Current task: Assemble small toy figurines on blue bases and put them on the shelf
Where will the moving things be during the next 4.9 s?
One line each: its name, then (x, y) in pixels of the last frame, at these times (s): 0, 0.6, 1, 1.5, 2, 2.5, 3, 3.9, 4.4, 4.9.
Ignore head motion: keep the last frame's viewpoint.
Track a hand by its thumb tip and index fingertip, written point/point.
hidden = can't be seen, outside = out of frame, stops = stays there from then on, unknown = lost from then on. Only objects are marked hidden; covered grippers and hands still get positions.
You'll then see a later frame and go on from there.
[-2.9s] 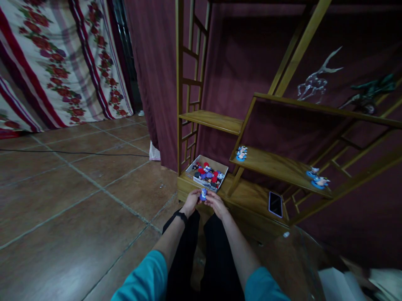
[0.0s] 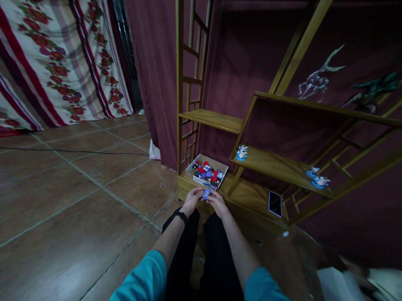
left hand: (205, 193)/(204, 191) (206, 193)/(206, 190) (207, 196)/(206, 191) (207, 197)/(206, 192) (208, 196)/(206, 191) (207, 196)/(208, 192) (208, 196)/(208, 192) (209, 197)/(207, 192) (207, 197)/(206, 191) (211, 198)/(210, 193)

